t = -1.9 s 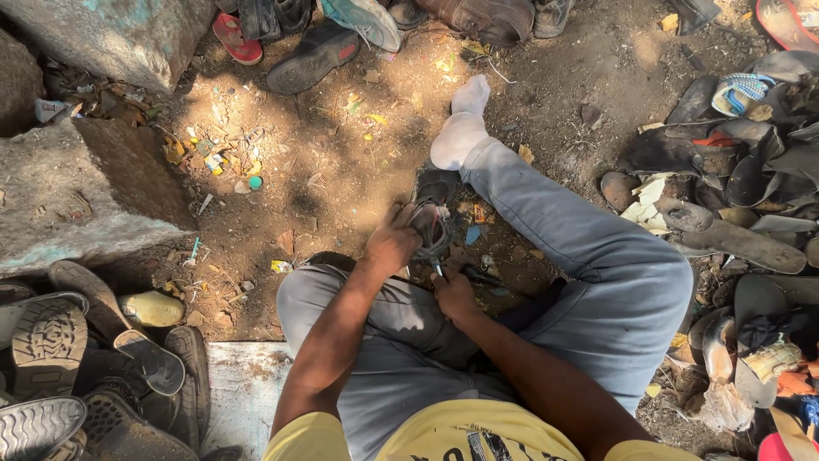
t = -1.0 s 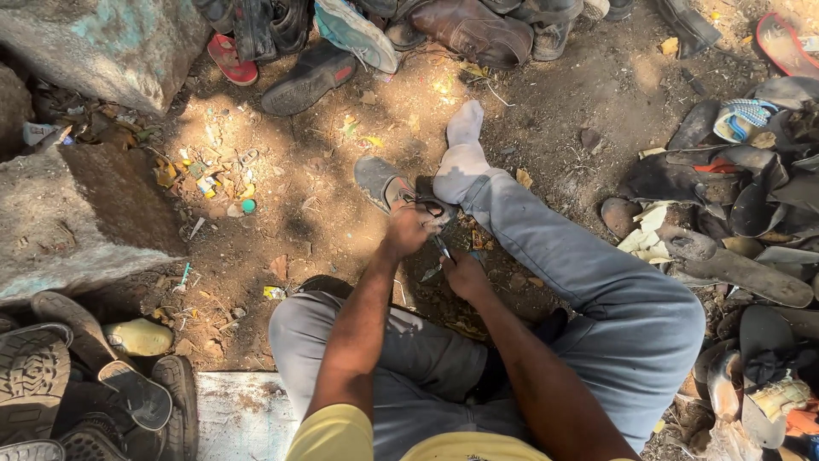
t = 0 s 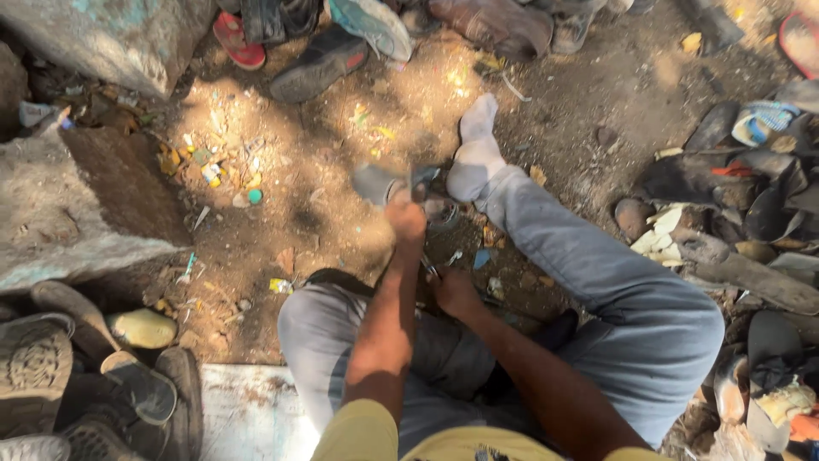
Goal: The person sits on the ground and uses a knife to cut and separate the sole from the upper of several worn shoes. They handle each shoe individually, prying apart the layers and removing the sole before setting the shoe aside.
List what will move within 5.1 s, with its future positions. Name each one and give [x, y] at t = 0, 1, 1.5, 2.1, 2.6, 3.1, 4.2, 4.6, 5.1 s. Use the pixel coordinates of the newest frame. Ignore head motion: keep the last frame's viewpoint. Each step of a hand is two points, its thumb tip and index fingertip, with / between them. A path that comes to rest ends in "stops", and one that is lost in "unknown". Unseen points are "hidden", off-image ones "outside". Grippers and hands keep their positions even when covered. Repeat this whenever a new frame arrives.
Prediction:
knife: [429, 266] [455, 236] [437, 223] [424, 242] [414, 277] [433, 257] [425, 287] [412, 305] [429, 297]
grey shoe with red-edged sole: [399, 192] [393, 218] [390, 210] [397, 209] [398, 213] [413, 215] [424, 223] stops
left hand: [424, 190]/[424, 186] [431, 210]/[426, 208] [424, 206]/[425, 199] [405, 203]/[406, 201] [391, 200]/[387, 195] [412, 247]/[408, 239] [420, 231]/[417, 236] [402, 222]/[405, 221] [427, 248]/[410, 228]
right hand: [431, 276]/[435, 279] [457, 257]/[462, 258] [436, 239]/[442, 240] [427, 262]/[434, 258] [422, 296]/[426, 292] [435, 273]/[440, 266] [424, 302]/[427, 297] [413, 329]/[416, 335] [433, 316]/[435, 324]

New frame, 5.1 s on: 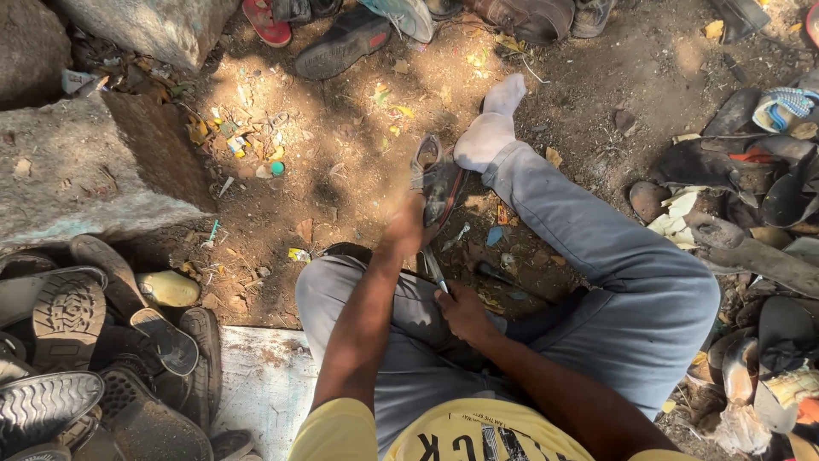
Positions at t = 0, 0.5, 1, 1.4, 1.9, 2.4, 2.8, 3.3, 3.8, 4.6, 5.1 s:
knife: [436, 273] [443, 262] [438, 267] [452, 238] [434, 221] [428, 230] [426, 248] [487, 250] [450, 257] [469, 235] [481, 223]
grey shoe with red-edged sole: [439, 196] [450, 201] [452, 199] [451, 198] [451, 197] [452, 196] [447, 206] [447, 212] [437, 208] [474, 203] [430, 226]
grey shoe upper: hidden [413, 183] [411, 197] [396, 186] [402, 187] [401, 202] [396, 231] [364, 224] [382, 202] hidden hidden
left hand: [437, 224]/[421, 204] [439, 205]/[446, 205] [431, 208]/[445, 205] [425, 209]/[414, 199] [427, 210]/[414, 218] [415, 215]/[404, 220] [412, 239]/[389, 241] [406, 220]/[393, 223] [400, 222]/[395, 222] [486, 209]/[472, 202] [405, 246]/[408, 246]
right hand: [439, 291]/[441, 299] [439, 276]/[442, 280] [426, 281]/[428, 284] [451, 256]/[456, 248] [438, 226]/[443, 201] [435, 244]/[434, 228] [440, 264]/[430, 244] [495, 274]/[493, 255] [463, 274]/[458, 250] [476, 266]/[477, 262] [489, 249]/[492, 229]

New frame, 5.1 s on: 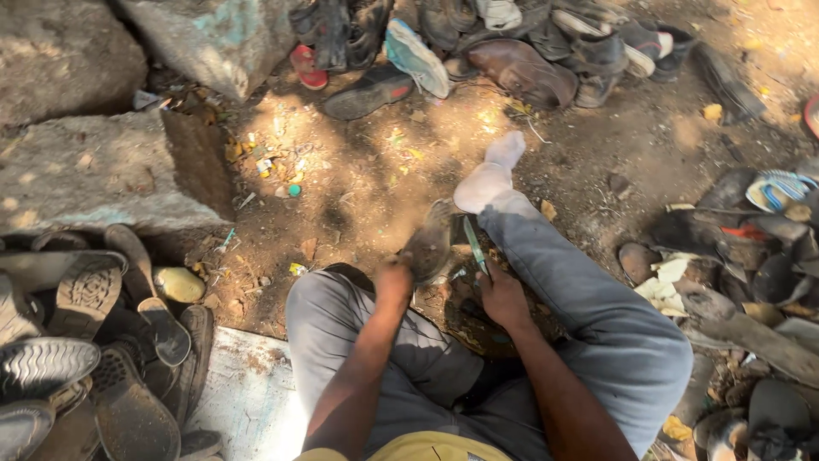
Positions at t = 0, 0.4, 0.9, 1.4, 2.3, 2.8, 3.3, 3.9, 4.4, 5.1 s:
knife: [476, 250] [469, 248] [457, 227] [466, 248] [575, 167] [576, 178] [580, 166] [571, 157] [573, 164] [445, 211]
black strap shoe with red insole: [369, 93] [369, 93] [369, 93] [411, 163] [435, 179] [437, 177] [437, 177] [434, 168] [412, 198] [419, 192]
white stuffing wad: hidden hidden hidden [402, 170] [434, 184] [399, 168] [38, 39] hidden hidden hidden
left hand: [404, 262]/[408, 263] [254, 266]/[249, 258] [341, 72]/[324, 42] [429, 212]/[407, 192] [441, 166]/[437, 159] [382, 166]/[377, 162] [55, 71]/[29, 69] [421, 151]/[424, 146] [395, 219]/[392, 219] [427, 218]/[423, 212]
right hand: [480, 275]/[487, 257] [471, 274]/[481, 255] [461, 253]/[469, 231] [456, 281]/[482, 251] [560, 194]/[589, 166] [559, 208]/[588, 180] [566, 200]/[590, 176] [557, 187]/[578, 160] [559, 186]/[579, 166] [452, 230]/[460, 224]

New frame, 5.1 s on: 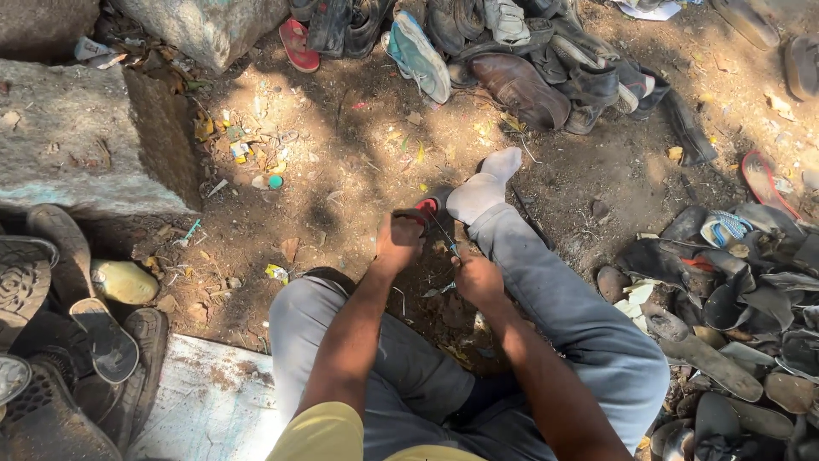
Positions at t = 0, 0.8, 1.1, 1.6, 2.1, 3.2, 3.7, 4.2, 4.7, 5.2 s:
knife: [445, 237] [446, 236] [444, 245] [433, 238] [427, 243] [421, 266] [441, 279] [448, 284] [447, 290] [450, 280]
black strap shoe with red insole: [417, 215] [428, 205] [430, 205] [426, 206] [424, 200] [426, 212] [421, 222] [431, 222] [440, 224] [446, 226]
left hand: [422, 241]/[417, 235] [421, 234]/[415, 227] [422, 230]/[417, 218] [422, 230]/[419, 218] [421, 228]/[417, 219] [423, 244]/[419, 232] [433, 259]/[424, 258] [440, 254]/[436, 253] [451, 255]/[451, 254] [449, 247]/[450, 242]
right hand: [453, 258]/[459, 250] [450, 255]/[454, 240] [446, 258]/[450, 245] [440, 254]/[439, 266] [431, 260]/[427, 264] [419, 275]/[417, 276] [439, 283]/[439, 276] [446, 291]/[448, 296] stops

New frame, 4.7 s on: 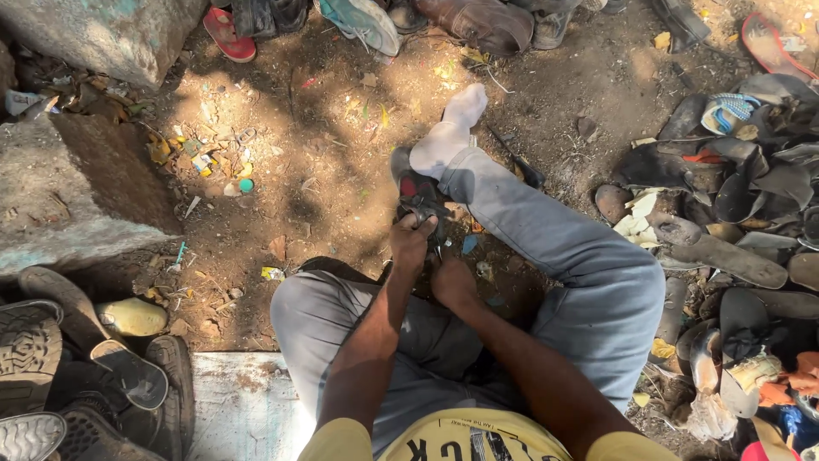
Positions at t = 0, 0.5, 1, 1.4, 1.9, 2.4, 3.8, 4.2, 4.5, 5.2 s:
knife: [439, 254] [441, 243] [440, 253] [441, 250] [448, 237] [430, 238] [417, 237] [414, 256] [418, 256] [438, 265]
black strap shoe with red insole: [416, 190] [421, 190] [431, 191] [411, 210] [396, 219] [392, 216] [396, 198] [396, 200] [400, 204] [412, 210]
left hand: [435, 219]/[435, 218] [430, 211]/[430, 205] [437, 229]/[444, 217] [425, 231]/[424, 228] [422, 218]/[419, 215] [415, 209]/[416, 205] [392, 200]/[395, 199] [394, 201]/[391, 192] [391, 238]/[382, 225] [417, 236]/[412, 232]
right hand: [436, 261]/[443, 257] [437, 257]/[438, 256] [433, 251]/[432, 252] [440, 256]/[442, 251] [459, 249]/[461, 245] [432, 248]/[435, 249] [420, 254]/[425, 244] [419, 275]/[426, 270] [422, 273]/[429, 267] [441, 279]/[448, 269]

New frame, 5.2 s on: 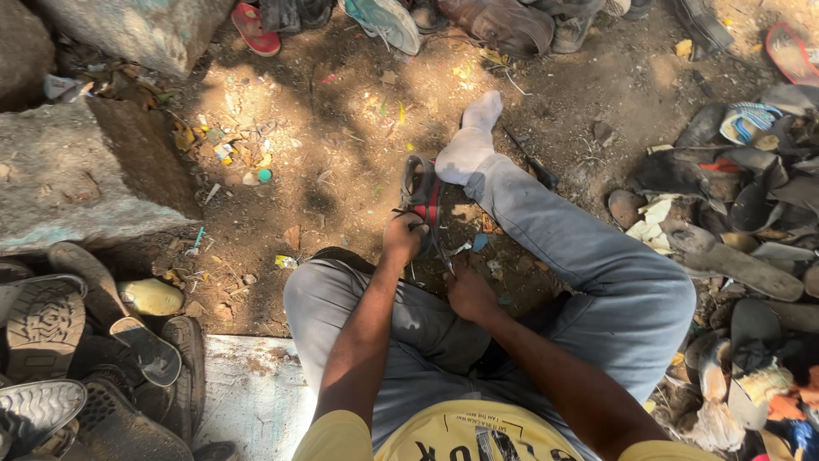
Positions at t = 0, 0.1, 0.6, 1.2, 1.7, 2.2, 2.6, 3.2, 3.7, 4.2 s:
knife: [445, 259] [444, 260] [440, 265] [444, 261] [444, 266] [450, 272] [421, 211] [418, 231] [439, 240] [461, 250]
black strap shoe with red insole: [422, 202] [420, 200] [424, 201] [437, 200] [439, 202] [439, 205] [431, 207] [430, 201] [433, 208] [433, 208]
black shoe upper: hidden hidden hidden hidden [418, 198] [404, 208] [387, 203] [383, 209] [402, 243] [387, 202]
left hand: [426, 229]/[421, 225] [427, 229]/[422, 225] [429, 227]/[426, 223] [435, 222]/[435, 217] [434, 222]/[437, 218] [434, 227]/[425, 225] [418, 221]/[412, 221] [407, 221]/[402, 228] [414, 253]/[409, 250] [426, 218]/[413, 218]
right hand: [447, 272]/[455, 263] [445, 274]/[452, 265] [441, 278]/[444, 278] [439, 274]/[448, 264] [437, 283]/[441, 278] [443, 280]/[450, 268] [432, 230]/[432, 212] [433, 248]/[428, 232] [445, 273]/[443, 260] [471, 268]/[470, 254]

